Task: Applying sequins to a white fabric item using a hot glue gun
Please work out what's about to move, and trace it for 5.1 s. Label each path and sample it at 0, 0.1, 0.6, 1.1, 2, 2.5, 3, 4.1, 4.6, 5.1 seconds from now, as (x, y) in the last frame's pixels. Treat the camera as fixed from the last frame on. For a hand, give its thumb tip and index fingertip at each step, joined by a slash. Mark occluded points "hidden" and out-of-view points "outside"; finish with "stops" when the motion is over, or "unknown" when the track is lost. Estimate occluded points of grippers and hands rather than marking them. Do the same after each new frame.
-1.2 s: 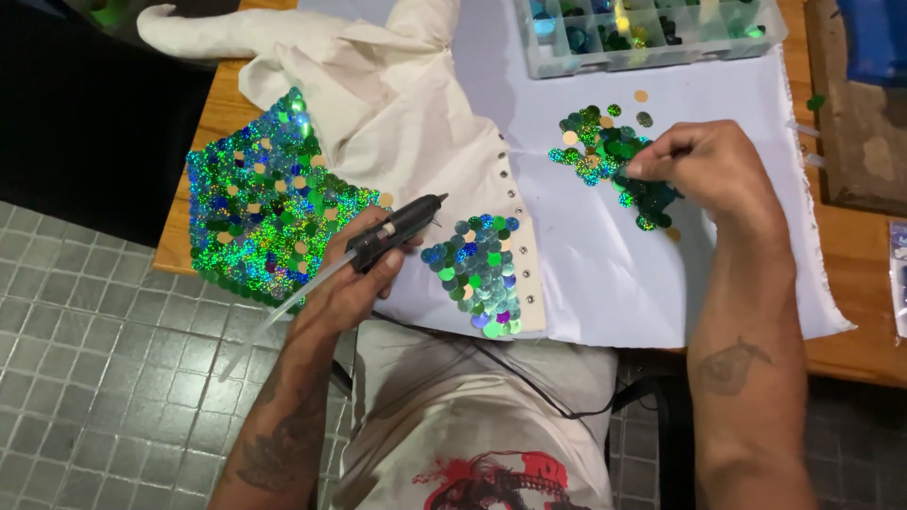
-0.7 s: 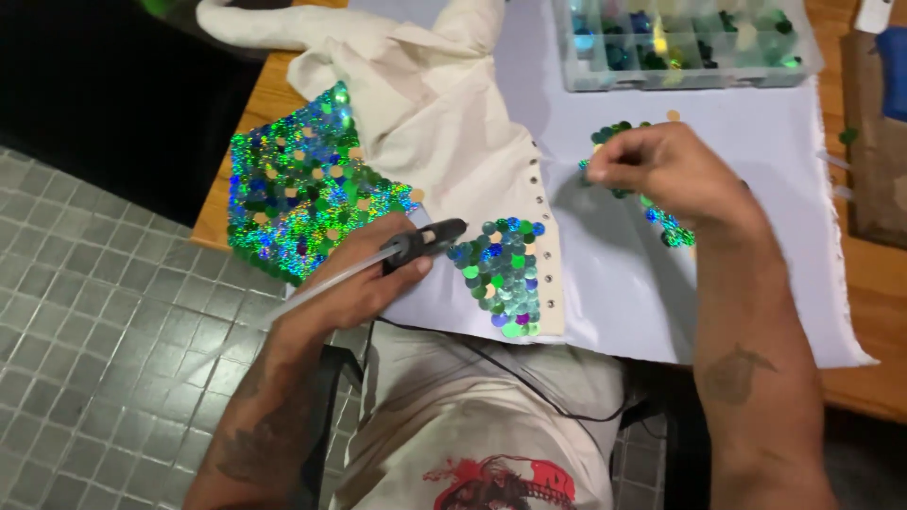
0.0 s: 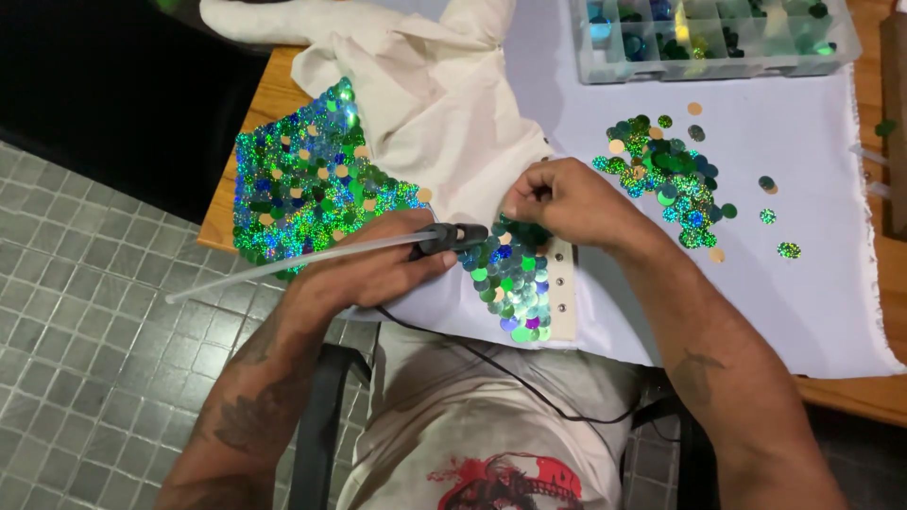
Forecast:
black hot glue gun: (449, 238) (450, 239) (451, 245) (424, 218) (423, 220) (427, 220) (428, 225) (431, 247) (437, 243) (442, 245)
dark green round sequin: (502, 217) (502, 218) (499, 226) (482, 243) (488, 234) stops
dark green round sequin: hidden hidden hidden hidden hidden hidden (666, 189) (673, 169) (655, 159) (615, 151)
left hand: (448, 254)/(432, 257) (455, 256)/(433, 257) (453, 260)/(424, 264) (429, 239)/(440, 236) (425, 237)/(443, 241) (430, 243)/(442, 232) (429, 246)/(444, 246) (438, 267)/(426, 260) (441, 261)/(429, 258) (448, 264)/(416, 267)
right hand: (508, 216)/(510, 216) (508, 218)/(510, 218) (503, 225)/(507, 221) (485, 234)/(492, 227) (529, 182)/(544, 175) (686, 189)/(672, 185) (680, 195)/(672, 183) (680, 171)/(681, 174) (660, 158)/(658, 152) (623, 154)/(619, 153)

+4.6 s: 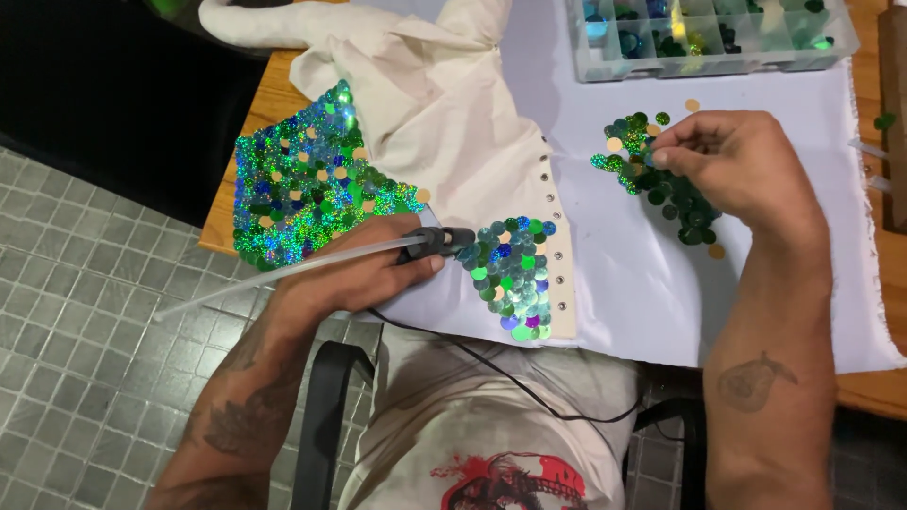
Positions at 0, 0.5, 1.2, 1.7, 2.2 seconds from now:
black hot glue gun: (435, 244) (440, 245) (401, 220) stops
dark green round sequin: (651, 156) (611, 149) (468, 239) (469, 243) (473, 235)
left hand: (439, 261)/(427, 258) (446, 264)/(414, 268) (410, 238)/(429, 229) stops
right hand: (657, 155)/(654, 149) (619, 152)/(616, 151) (475, 238)/(482, 229) (470, 242)/(477, 227) (626, 146)/(626, 141)

